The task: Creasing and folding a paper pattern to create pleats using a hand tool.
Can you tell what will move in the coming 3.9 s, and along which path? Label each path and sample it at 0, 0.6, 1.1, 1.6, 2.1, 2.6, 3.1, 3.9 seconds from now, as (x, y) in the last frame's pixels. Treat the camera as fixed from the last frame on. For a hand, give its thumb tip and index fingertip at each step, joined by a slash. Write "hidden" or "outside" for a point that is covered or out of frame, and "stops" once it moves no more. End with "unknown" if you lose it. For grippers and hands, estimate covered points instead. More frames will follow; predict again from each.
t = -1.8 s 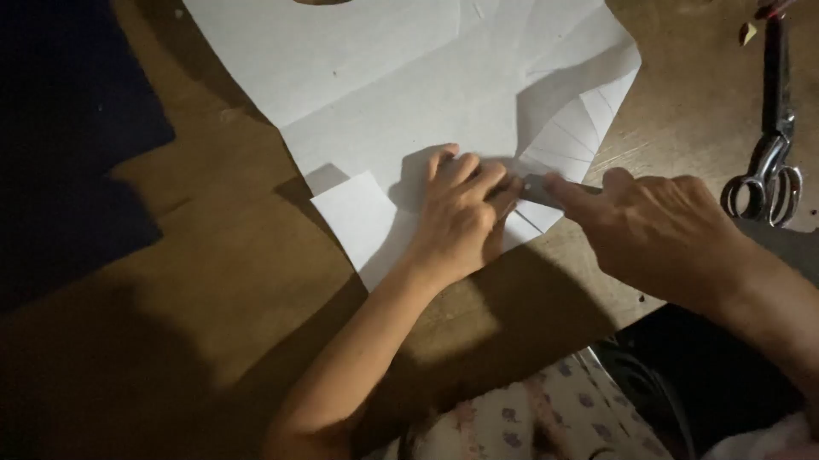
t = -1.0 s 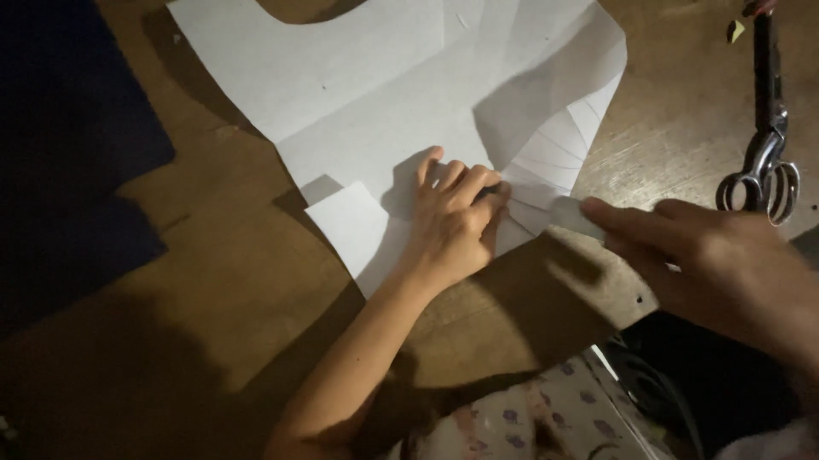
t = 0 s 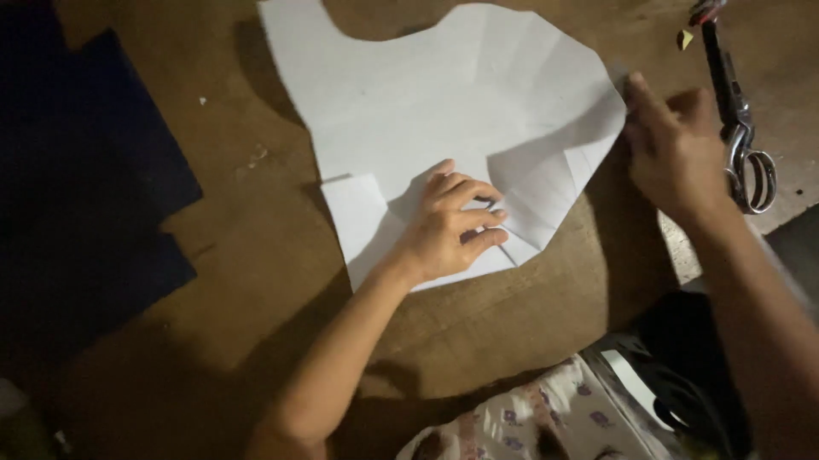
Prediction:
white paper pattern: (442, 138) (466, 135) (460, 137) (462, 136) (464, 131) (464, 130) (469, 139) (462, 141)
metal ruler: (717, 211) (689, 199) stops
left hand: (508, 236)/(502, 225) (482, 253)/(513, 243) (474, 263)/(524, 252) (478, 271)/(518, 262) (483, 271)/(522, 254) (492, 257)/(518, 242) (523, 237)/(533, 196) (511, 214)/(531, 213)
right hand: (635, 130)/(634, 79) (564, 212)/(554, 195) (542, 224)/(540, 218) (562, 203)/(569, 210) (537, 216)/(532, 210) (536, 219)/(526, 213) (556, 255)/(585, 220) (543, 234)/(541, 227)

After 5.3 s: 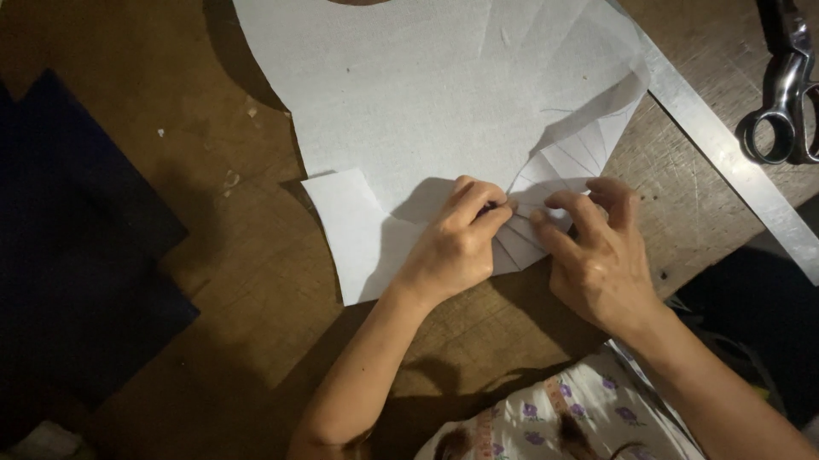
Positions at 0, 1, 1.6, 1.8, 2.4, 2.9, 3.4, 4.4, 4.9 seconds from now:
white paper pattern: (435, 130) (430, 124) (427, 123) (428, 111) (430, 117) (430, 118) (424, 118) (427, 131) (429, 130)
metal ruler: (723, 153) (723, 153) (726, 143) (728, 181) (734, 324) (722, 277) (774, 324) (734, 101) (734, 101)
left hand: (490, 215)/(509, 219) (505, 240)/(519, 210) (505, 232)/(515, 207) (505, 228)/(517, 204) (491, 245)/(507, 223) (487, 258)/(516, 187) (506, 234)/(521, 194) (508, 239)/(505, 234) (505, 237)/(510, 224)
right hand: (568, 229)/(534, 221) (594, 229)/(552, 219) (662, 65)/(678, 2) unknown

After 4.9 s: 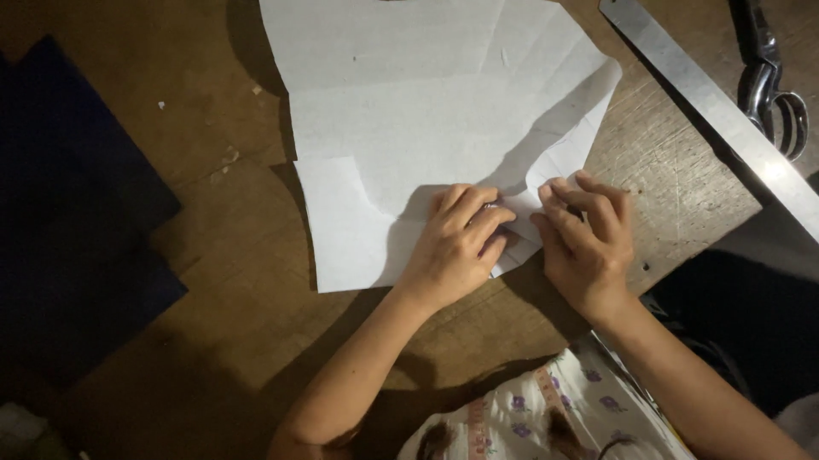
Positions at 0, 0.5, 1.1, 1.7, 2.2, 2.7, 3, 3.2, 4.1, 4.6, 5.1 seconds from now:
white paper pattern: (435, 125) (434, 124) (436, 126) (432, 127) (431, 126) (427, 127) (425, 127) (427, 125) (422, 141) (431, 133) (459, 128)
left hand: (502, 234)/(509, 219) (506, 236)/(507, 218) (496, 235)/(490, 242) (490, 238)/(491, 244) (489, 241)/(494, 243) (501, 229)/(501, 242) (515, 229)/(507, 231) (506, 228)/(513, 226) (528, 253)/(516, 209) (457, 226)/(458, 244) (541, 259)/(519, 240)
right hand: (536, 211)/(541, 193) (551, 218)/(533, 207) (558, 228)/(532, 207) (557, 227)/(521, 208) (549, 228)/(519, 211) (597, 215)/(571, 211) (590, 224)/(549, 214) (575, 228)/(548, 214) (587, 199)/(558, 175) (564, 227)/(540, 185) (581, 210)/(565, 162)

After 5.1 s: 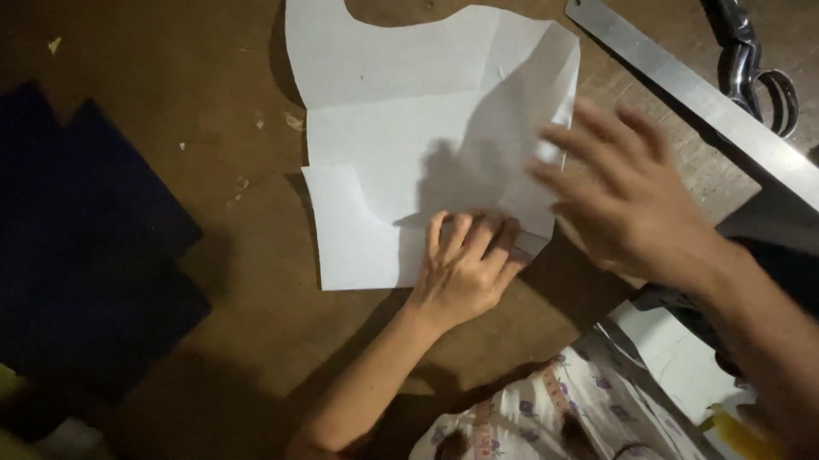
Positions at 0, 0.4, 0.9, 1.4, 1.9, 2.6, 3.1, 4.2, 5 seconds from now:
left hand: (524, 258)/(504, 241) (488, 225)/(472, 230) (494, 227)/(470, 243) (477, 233)/(472, 241) (491, 216)/(480, 223) (488, 213)/(479, 221) (484, 217)/(472, 212) (476, 257)/(483, 252) (480, 256)/(486, 237)
right hand: (558, 207)/(532, 162) (519, 202)/(518, 178) (521, 212)/(544, 188) (510, 214)/(540, 187) (557, 211)/(531, 200) (553, 255)/(527, 235) (533, 267)/(504, 238) (528, 269)/(496, 236) (542, 235)/(521, 219)

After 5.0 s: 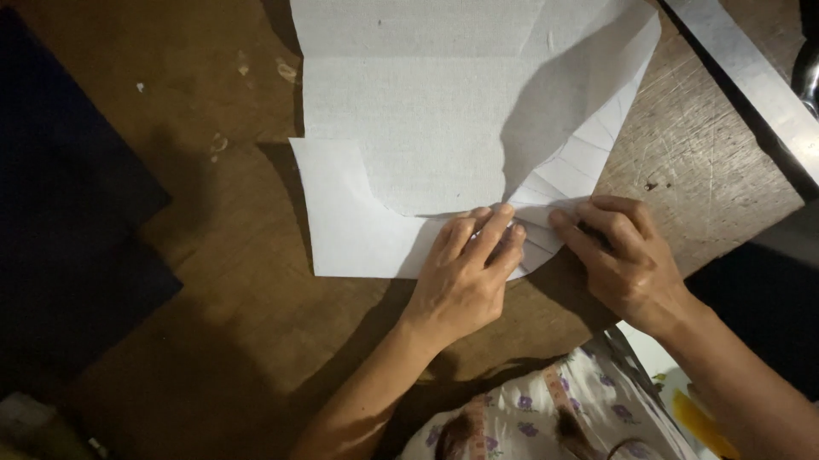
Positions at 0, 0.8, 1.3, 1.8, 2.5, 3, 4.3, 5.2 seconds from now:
metal ruler: (765, 83) (765, 83) (765, 83) (765, 83) (765, 83) (765, 83) (809, 258) (746, 330)
left hand: (509, 252)/(517, 232) (511, 250)/(525, 213) (509, 252)/(525, 214) (507, 252)/(526, 213) (506, 258)/(499, 254) (508, 257)/(501, 253) (508, 264)/(518, 234) (501, 231)/(514, 221)
right hand: (577, 233)/(559, 214) (580, 264)/(558, 242) (611, 274)/(584, 244) (687, 24)/(699, 9) (555, 177)/(528, 178) (543, 198)/(541, 183) (691, 235)/(657, 161) (619, 276)/(578, 224)

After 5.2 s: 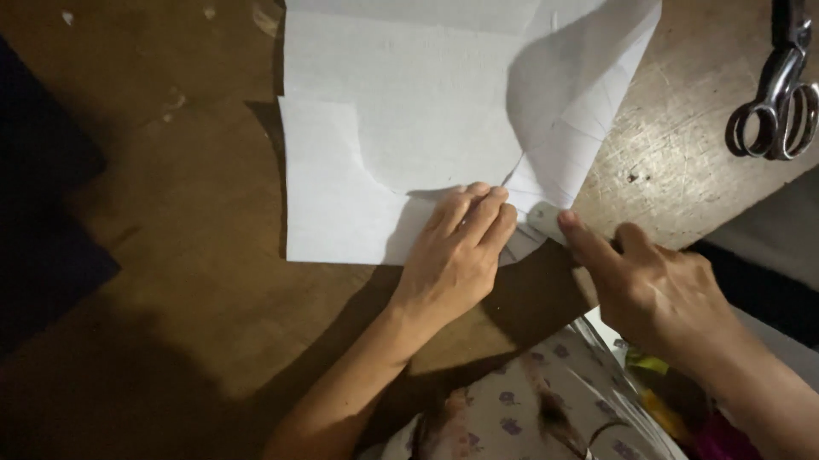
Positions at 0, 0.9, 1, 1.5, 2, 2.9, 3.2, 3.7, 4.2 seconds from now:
white paper pattern: (448, 83) (450, 85) (451, 84) (456, 87) (454, 82) (465, 99) stops
metal ruler: (723, 319) (730, 366) (688, 365) (699, 378) (761, 290) (737, 112) stops
left hand: (494, 221)/(508, 211) (500, 224)/(510, 211) (501, 223)/(511, 211) (497, 226)/(510, 216) (510, 234)/(508, 221) (488, 248)/(506, 220) (483, 249)/(526, 233) (477, 257)/(530, 231) (490, 257)/(525, 239)
right hand: (596, 268)/(565, 217) (600, 302)/(572, 258) (567, 289)/(542, 246) (567, 323)/(532, 281) (647, 242)/(631, 210) (566, 168)/(574, 159) (549, 183)/(557, 174) (531, 191)/(522, 176) (525, 192)/(539, 185)

